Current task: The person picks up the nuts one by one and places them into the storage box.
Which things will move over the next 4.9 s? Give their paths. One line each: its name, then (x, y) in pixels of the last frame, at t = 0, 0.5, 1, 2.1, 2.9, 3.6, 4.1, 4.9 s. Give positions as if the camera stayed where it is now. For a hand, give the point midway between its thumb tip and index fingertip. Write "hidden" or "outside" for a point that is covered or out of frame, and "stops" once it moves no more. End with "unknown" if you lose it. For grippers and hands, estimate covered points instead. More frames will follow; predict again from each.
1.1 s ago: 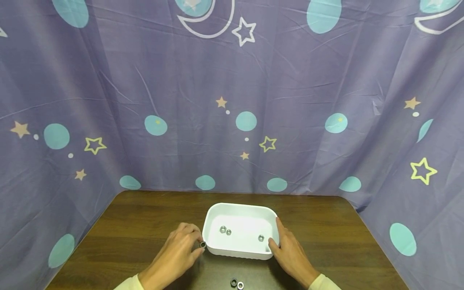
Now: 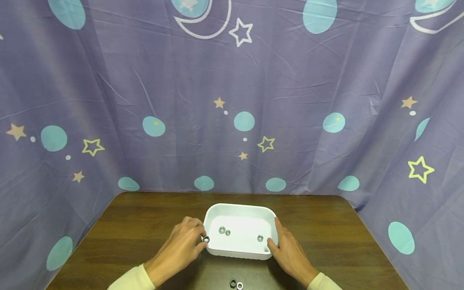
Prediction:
black hex nut: (206, 239) (210, 237) (215, 238) (228, 236) (235, 234) (241, 232) (243, 234) (247, 233)
left hand: (201, 241) (205, 239) (210, 239) (221, 238) (226, 235) (229, 232) (232, 233) (238, 231)

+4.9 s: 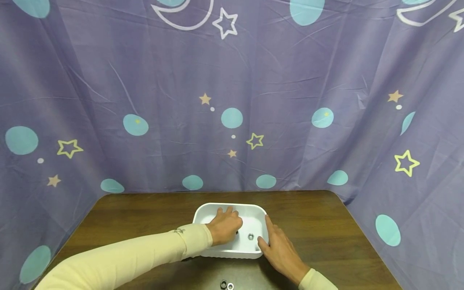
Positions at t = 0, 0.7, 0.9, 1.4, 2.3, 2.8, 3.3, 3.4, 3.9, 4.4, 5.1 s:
left hand: (228, 231) (231, 232) (232, 233) (233, 230) (215, 234) (211, 237) (208, 237) (207, 236) (199, 229) (191, 223) (190, 221)

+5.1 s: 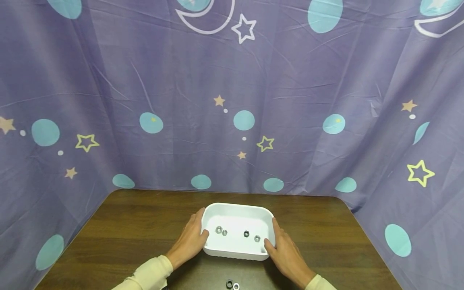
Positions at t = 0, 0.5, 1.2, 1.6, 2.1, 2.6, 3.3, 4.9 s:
right hand: (265, 229) (265, 229) (265, 228) (263, 235) (254, 249) (244, 266) (240, 274) (231, 285)

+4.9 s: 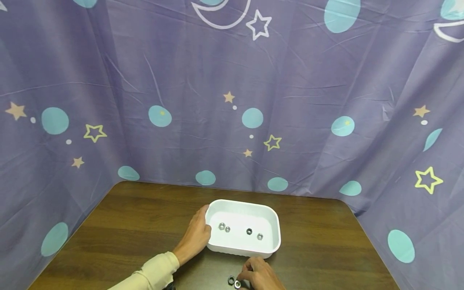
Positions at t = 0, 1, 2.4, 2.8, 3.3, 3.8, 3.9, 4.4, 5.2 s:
silver hex nut: (238, 284) (244, 285) (260, 265) (262, 259) (262, 249) (260, 241) (259, 239) (255, 236) (248, 227)
right hand: (234, 281) (241, 282) (256, 269) (257, 263) (258, 252) (256, 244) (256, 242) (253, 238) (246, 231)

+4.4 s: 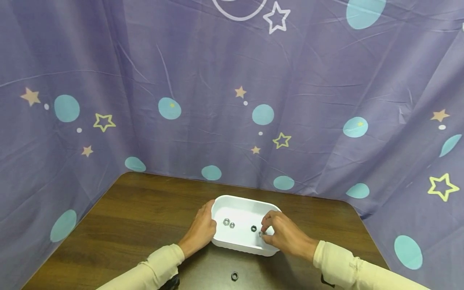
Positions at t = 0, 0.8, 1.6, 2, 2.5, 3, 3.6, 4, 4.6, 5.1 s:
silver hex nut: (262, 234) (255, 225) (247, 219) (242, 219) (237, 218) (235, 219) (236, 222) stops
right hand: (259, 236) (252, 228) (244, 222) (240, 221) (234, 220) (233, 220) (236, 223) (236, 224) (247, 230) (252, 238)

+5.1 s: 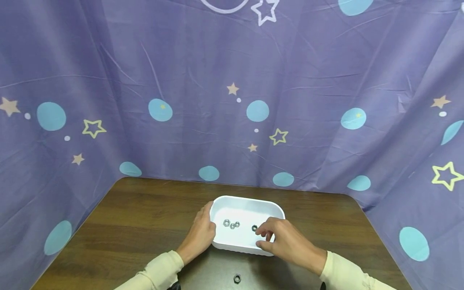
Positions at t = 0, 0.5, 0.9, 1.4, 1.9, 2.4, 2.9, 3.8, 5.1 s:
black hex nut: (237, 279) (237, 279) (237, 279) (237, 279) (237, 279) (237, 279) (237, 279) (237, 279) (247, 277)
right hand: (251, 240) (254, 250) (254, 261) (251, 270) (247, 273) (241, 277) (237, 280) (233, 282) (241, 284)

